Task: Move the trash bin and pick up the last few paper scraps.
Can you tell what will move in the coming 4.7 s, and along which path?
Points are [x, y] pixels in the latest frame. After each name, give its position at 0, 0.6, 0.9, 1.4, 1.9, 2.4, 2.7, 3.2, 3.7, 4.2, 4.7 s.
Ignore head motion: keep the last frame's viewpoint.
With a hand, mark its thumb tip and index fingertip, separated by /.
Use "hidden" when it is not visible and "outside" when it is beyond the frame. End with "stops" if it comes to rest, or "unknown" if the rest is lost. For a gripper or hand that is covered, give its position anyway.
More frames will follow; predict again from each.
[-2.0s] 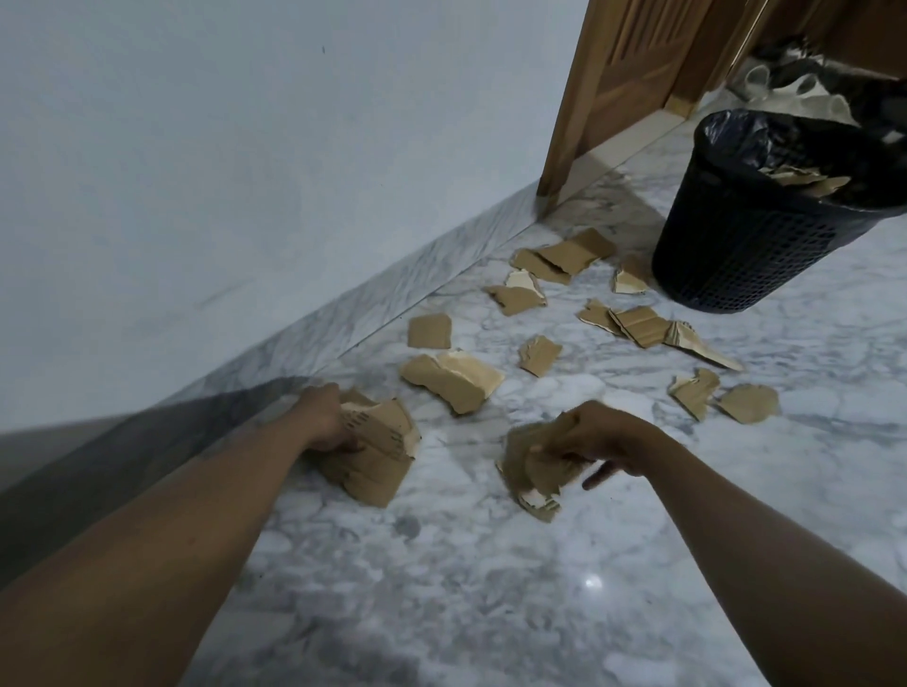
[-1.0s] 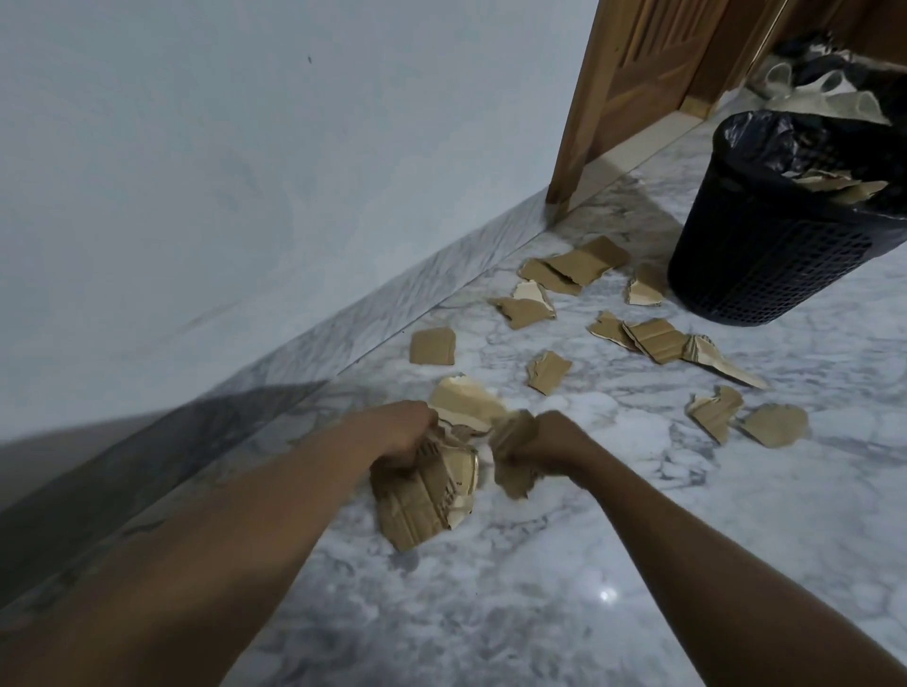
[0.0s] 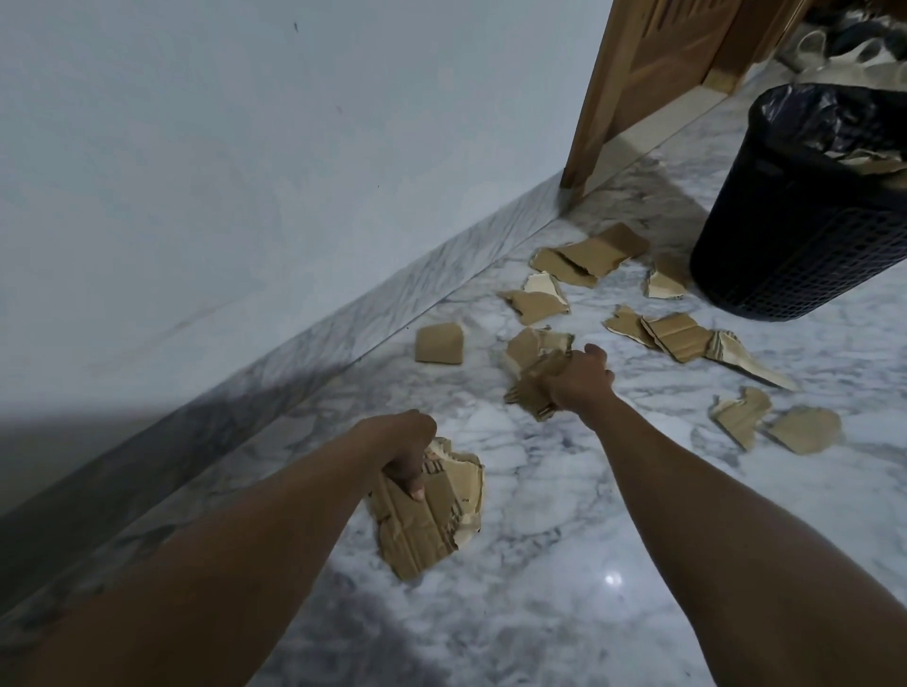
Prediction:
bunch of large cardboard scraps: [428, 510] [428, 509] [446, 428] [444, 414] [523, 477] [527, 480] [534, 469] [804, 171] [873, 84] [817, 150] [802, 132]
bunch of small cardboard scraps: [537, 385] [526, 400] [615, 422] [682, 432] [621, 430] [607, 434] [652, 455] outside outside [876, 164] [876, 164]
two-tone cardboard scrap: [527, 351] [506, 370] [594, 395] [665, 400] hidden hidden hidden hidden hidden hidden hidden
square cardboard scrap: [439, 343] [439, 343] [439, 343] [486, 364] [605, 434] [603, 440] [606, 433] hidden hidden hidden hidden
jagged cardboard scrap: [740, 415] [740, 415] [740, 415] [718, 447] hidden hidden hidden hidden hidden hidden hidden
left hand: [430, 495]/[422, 430] [426, 491]/[431, 423] [447, 410]/[446, 371] [457, 400]/[471, 359] [582, 455]/[595, 409] [568, 452]/[587, 414] [583, 427]/[595, 410] [858, 111]/[841, 96] [866, 30]/[828, 53] [851, 82]/[830, 94] [784, 182]/[762, 168]
right hand: [538, 372]/[563, 370] [525, 388]/[537, 371] [623, 417]/[630, 407] [686, 421]/[700, 400] [663, 420]/[655, 395] [655, 410]/[650, 389] [675, 440]/[682, 438] outside outside outside outside

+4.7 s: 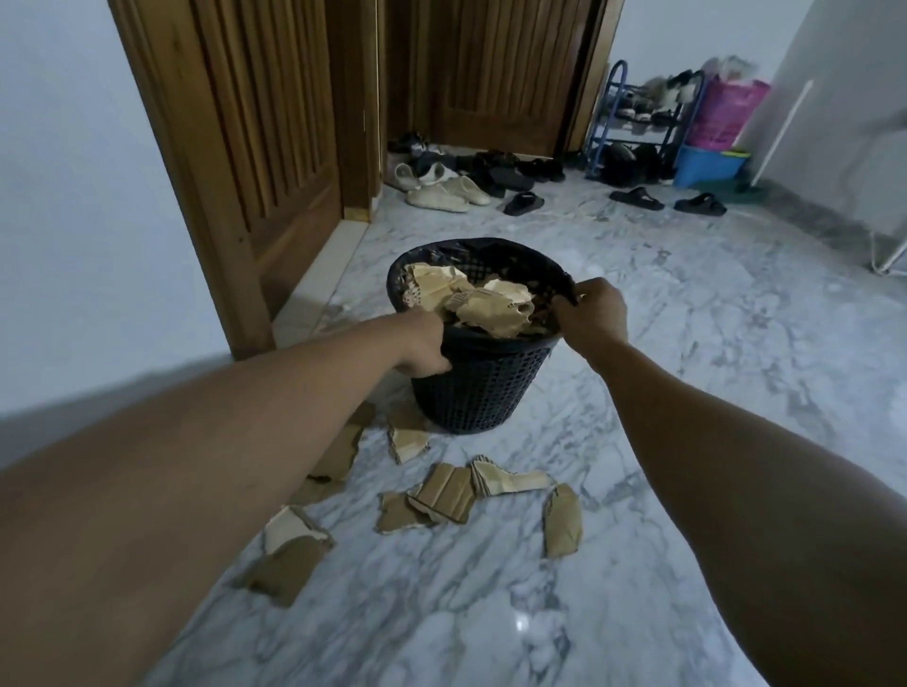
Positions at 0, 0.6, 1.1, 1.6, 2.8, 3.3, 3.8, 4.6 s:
oval cardboard scrap: [563, 520] [563, 520] [555, 553] [556, 512] [514, 573] [437, 556] hidden hidden
white-tipped cardboard scrap: [288, 557] [302, 563] [314, 569] [306, 570] [374, 588] [338, 529] [352, 525] hidden
long pale cardboard scrap: [506, 479] [506, 479] [506, 479] [506, 479] [497, 527] hidden hidden hidden
ridged cardboard scrap: [445, 492] [445, 492] [445, 492] [445, 492] [445, 492] [419, 519] [408, 477] [412, 514]
small torn cardboard scrap: [400, 511] [400, 511] [400, 511] [400, 511] [411, 568] [360, 526] hidden hidden
flat brown cardboard scrap: [317, 489] [317, 489] [317, 489] [317, 489] [317, 489] [317, 489] [283, 484] [354, 541]
pale-edged cardboard scrap: [408, 439] [408, 439] [408, 439] [408, 439] [408, 439] [408, 439] [409, 434] [402, 484]
left hand: [447, 365]/[424, 353] [332, 535]/[315, 509] [321, 567]/[314, 531] [320, 577]/[309, 524] [374, 573]/[378, 546] [326, 523]/[328, 503] [326, 513]/[338, 497] [341, 562]/[325, 529]
right hand: [560, 299]/[565, 308] [540, 534]/[543, 524] [539, 533]/[562, 543] [543, 490]/[553, 512] [489, 548]/[517, 529] [433, 532]/[437, 504] [397, 462]/[418, 455] [399, 508]/[417, 476]

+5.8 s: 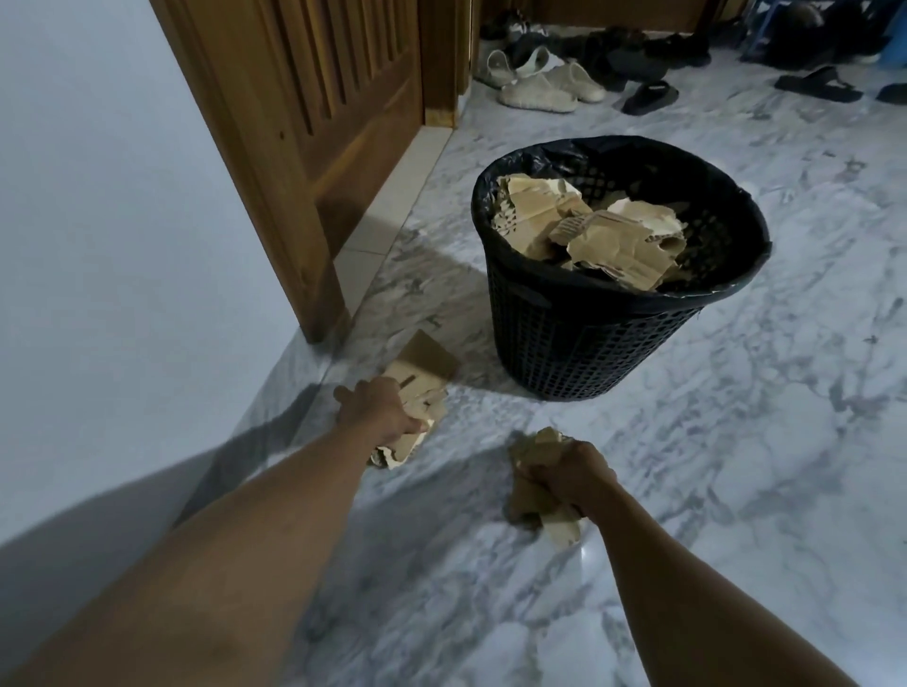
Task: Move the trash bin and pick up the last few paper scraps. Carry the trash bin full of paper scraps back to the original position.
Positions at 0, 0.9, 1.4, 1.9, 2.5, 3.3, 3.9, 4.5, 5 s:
black mesh trash bin: [607, 266] [607, 266] [607, 266] [607, 266] [607, 266] [637, 211] hidden hidden hidden
ridged cardboard scrap: [539, 482] outside [762, 118] [651, 239] hidden hidden hidden hidden hidden
flat brown cardboard scrap: [404, 432] [503, 93] hidden hidden hidden hidden hidden hidden hidden
large rectangular cardboard scrap: [418, 374] [417, 11] [628, 113] [584, 225] [585, 213] hidden hidden hidden hidden
left hand: [431, 425]/[390, 390] [478, 108]/[425, 98] [614, 146]/[579, 153] [567, 262]/[569, 240] [520, 229]/[441, 189] [564, 235]/[567, 227] unknown
right hand: [528, 469]/[543, 468] outside [764, 109]/[781, 79] [656, 271]/[661, 279] [720, 271]/[755, 285] [668, 251]/[658, 239] unknown

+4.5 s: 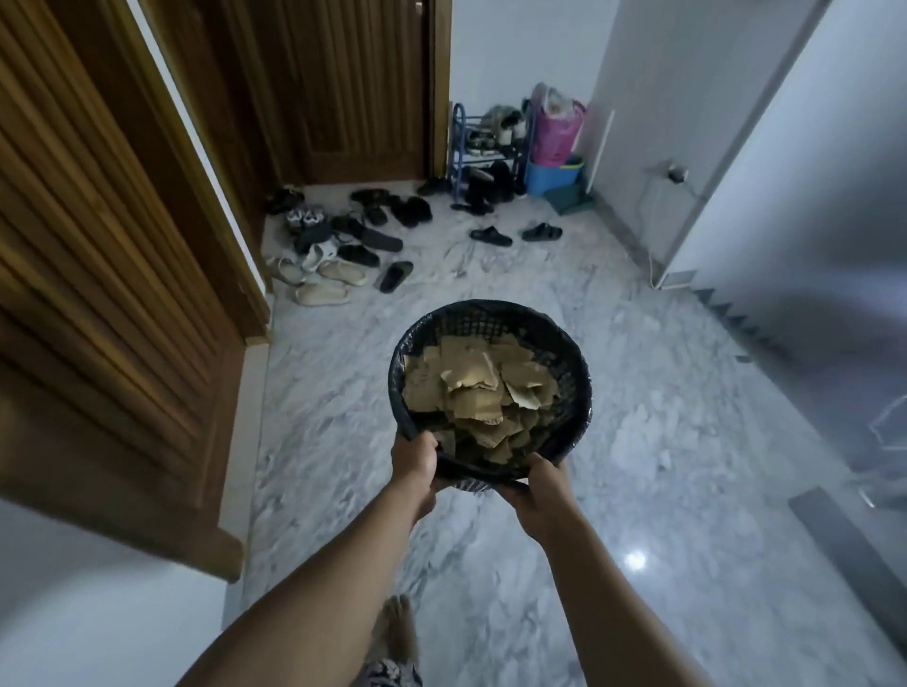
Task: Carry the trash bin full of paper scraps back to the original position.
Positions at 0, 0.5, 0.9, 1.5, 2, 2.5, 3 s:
black mesh trash bin: [489, 392] [500, 237] [520, 174] [552, 114] [611, 103] [640, 156] [627, 231]
left hand: [434, 445]/[431, 430] [460, 266]/[455, 255] [482, 196]/[480, 190] [523, 131]/[517, 130] [581, 106]/[577, 110] [611, 154]/[615, 156] [603, 222]/[604, 226]
right hand: [515, 467]/[516, 443] [517, 274]/[520, 268] [530, 206]/[534, 201] [561, 133]/[564, 131] [608, 120]/[613, 116] [639, 164]/[643, 168] [616, 239]/[625, 242]

